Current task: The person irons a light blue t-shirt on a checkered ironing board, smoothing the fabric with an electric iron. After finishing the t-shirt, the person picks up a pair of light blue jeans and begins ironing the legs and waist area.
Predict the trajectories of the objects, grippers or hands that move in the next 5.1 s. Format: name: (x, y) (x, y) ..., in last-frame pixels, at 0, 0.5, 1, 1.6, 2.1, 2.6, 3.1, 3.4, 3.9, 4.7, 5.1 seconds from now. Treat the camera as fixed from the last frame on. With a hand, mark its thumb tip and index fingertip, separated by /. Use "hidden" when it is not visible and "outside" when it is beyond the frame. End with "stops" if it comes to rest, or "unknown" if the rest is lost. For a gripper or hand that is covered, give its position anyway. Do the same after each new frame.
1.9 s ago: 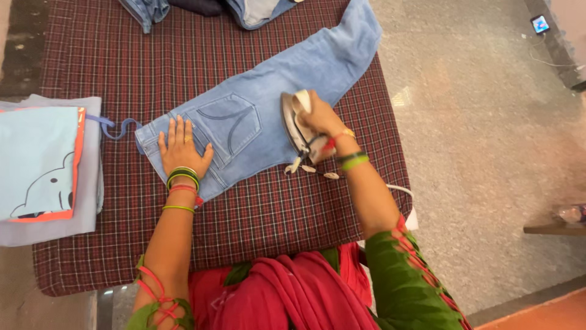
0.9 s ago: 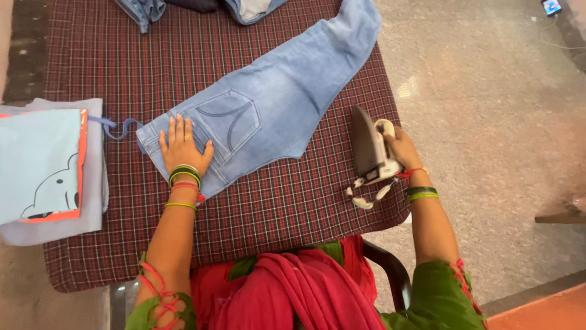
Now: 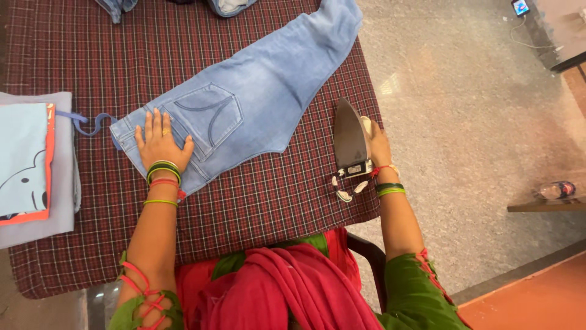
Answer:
light blue jeans: (247, 104) (247, 104) (247, 104) (247, 104) (247, 104) (246, 100) (247, 105) (261, 144) (258, 142) (210, 110) (210, 114)
left hand: (189, 137)/(163, 113) (190, 136)/(164, 113) (190, 136)/(164, 113) (189, 135)/(164, 113) (189, 136)/(164, 113) (162, 112)/(131, 98) (184, 145)/(183, 157) (243, 233)/(239, 216) (138, 128)/(116, 119) (219, 182)/(208, 155) (215, 214)/(201, 182)

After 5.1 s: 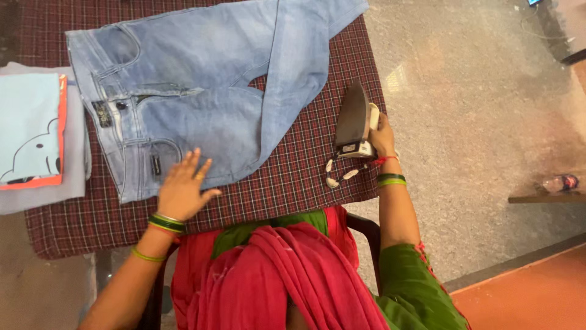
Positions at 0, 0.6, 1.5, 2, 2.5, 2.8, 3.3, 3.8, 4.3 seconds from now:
cream and steel electric iron: (356, 122) (288, 124) (193, 168) (192, 160) (192, 160) (192, 160) (192, 160) (192, 160) (179, 157)
light blue jeans: (220, 90) (215, 86) (215, 86) (215, 86) (219, 85) (218, 85) (222, 82) (218, 77) (218, 77)
left hand: (219, 190)/(208, 158) (137, 165)/(119, 167) (128, 170)/(118, 185) (130, 170)/(118, 187) (129, 170)/(120, 182) (126, 168)/(116, 181) (123, 173)/(111, 183) (129, 174)/(116, 179) (119, 163)/(106, 174)
right hand: (369, 125)/(376, 113) (289, 136)/(296, 88) (185, 168)/(181, 151) (200, 97)/(209, 84) (349, 98)/(365, 73) (386, 117)/(415, 102) (452, 77)/(457, 72) (353, 136)/(370, 115) (183, 163)/(180, 137)

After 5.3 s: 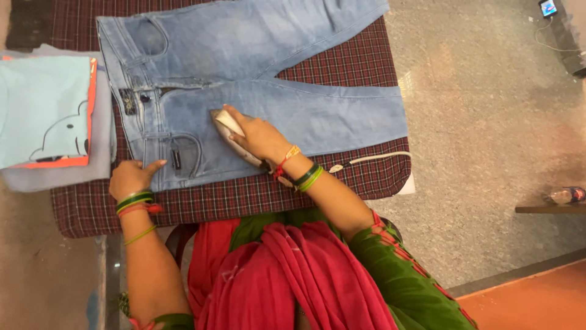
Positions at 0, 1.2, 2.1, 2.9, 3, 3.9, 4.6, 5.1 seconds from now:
cream and steel electric iron: (237, 137) (256, 132) (294, 142) (303, 120) (314, 136) (338, 145) (338, 120) (352, 123)
left hand: (166, 162)/(142, 181) (222, 162)/(208, 127) (234, 155)/(210, 122) (260, 166)/(250, 132) (259, 166)/(249, 133) (258, 164)/(248, 131) stops
right hand: (229, 137)/(224, 104) (253, 126)/(261, 100) (291, 136)/(301, 110) (304, 109)/(316, 88) (312, 127)/(326, 101) (343, 135)/(352, 117) (341, 105)/(353, 91) (357, 111)/(371, 96)

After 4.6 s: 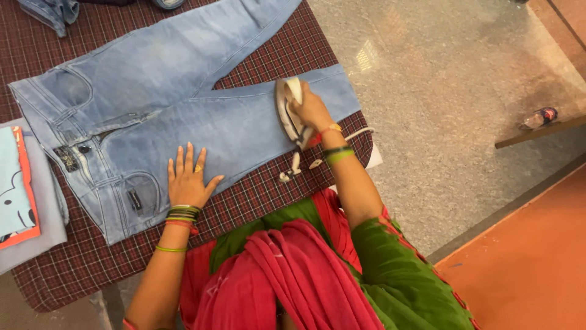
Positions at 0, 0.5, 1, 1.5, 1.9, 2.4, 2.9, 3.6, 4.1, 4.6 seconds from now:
cream and steel electric iron: (294, 112) (309, 108) (321, 120) (315, 98) (333, 116) (330, 86) (349, 108) (331, 117) (310, 90) (282, 123)
left hand: (222, 177)/(202, 148) (222, 176)/(202, 147) (196, 170)/(169, 146) (189, 169)/(162, 149) (188, 169)/(160, 149) (190, 169)/(162, 150) (192, 171)/(165, 153) (190, 170)/(162, 151) (189, 168)/(163, 149) (177, 167)/(144, 149)
right hand: (290, 98)/(297, 80) (307, 99)/(317, 80) (318, 105)/(327, 103) (313, 79)/(322, 81) (333, 98)/(341, 100) (333, 64)/(344, 65) (355, 94)/(361, 95) (332, 112)/(339, 101) (311, 81)/(318, 74) (283, 120)/(287, 103)

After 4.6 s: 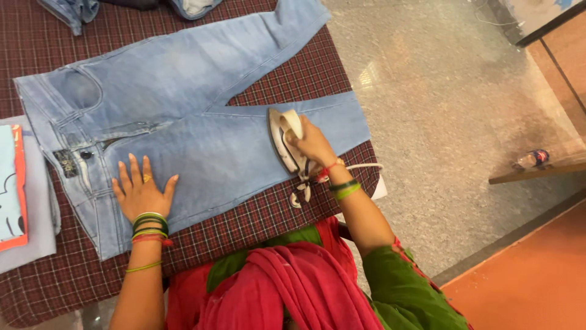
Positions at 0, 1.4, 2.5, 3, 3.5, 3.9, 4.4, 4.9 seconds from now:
cream and steel electric iron: (290, 142) (257, 126) (310, 96) (310, 96) (310, 96) (303, 110) (171, 149) (142, 142)
light blue jeans: (199, 114) (199, 114) (199, 114) (195, 139) (214, 164) (209, 164) stops
left hand: (176, 177)/(144, 157) (135, 178)/(99, 169) (124, 184)/(84, 183) (118, 211)/(92, 206) (122, 214)/(81, 214) (116, 191)/(90, 187) (114, 182)/(75, 169) (102, 183)/(66, 167)
right hand: (289, 138)/(294, 122) (260, 112)/(269, 108) (272, 109)/(264, 92) (272, 143)/(280, 138) (311, 125)/(311, 112) (304, 104)/(312, 91) (165, 138)/(169, 121) (122, 126)/(127, 118)

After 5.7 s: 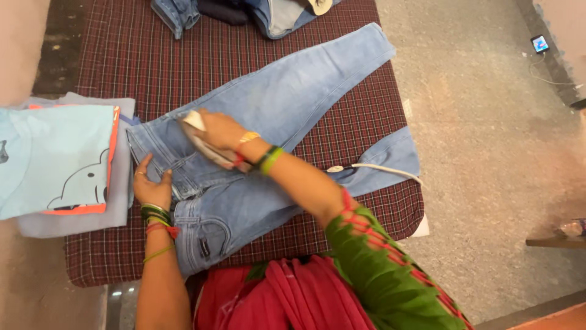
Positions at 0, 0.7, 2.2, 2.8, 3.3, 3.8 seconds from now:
cream and steel electric iron: (210, 140) (244, 121) (306, 92) (319, 65) (314, 110) (294, 87)
left hand: (170, 171)/(151, 155) (209, 140)/(190, 121) (216, 141)/(195, 119) (217, 140)/(196, 119) (215, 137)/(193, 116) (190, 115)/(173, 120)
right hand: (194, 131)/(200, 116) (231, 108)/(242, 99) (300, 73)/(310, 75) (314, 44)/(326, 44) (304, 94)/(309, 93) (286, 67)/(294, 66)

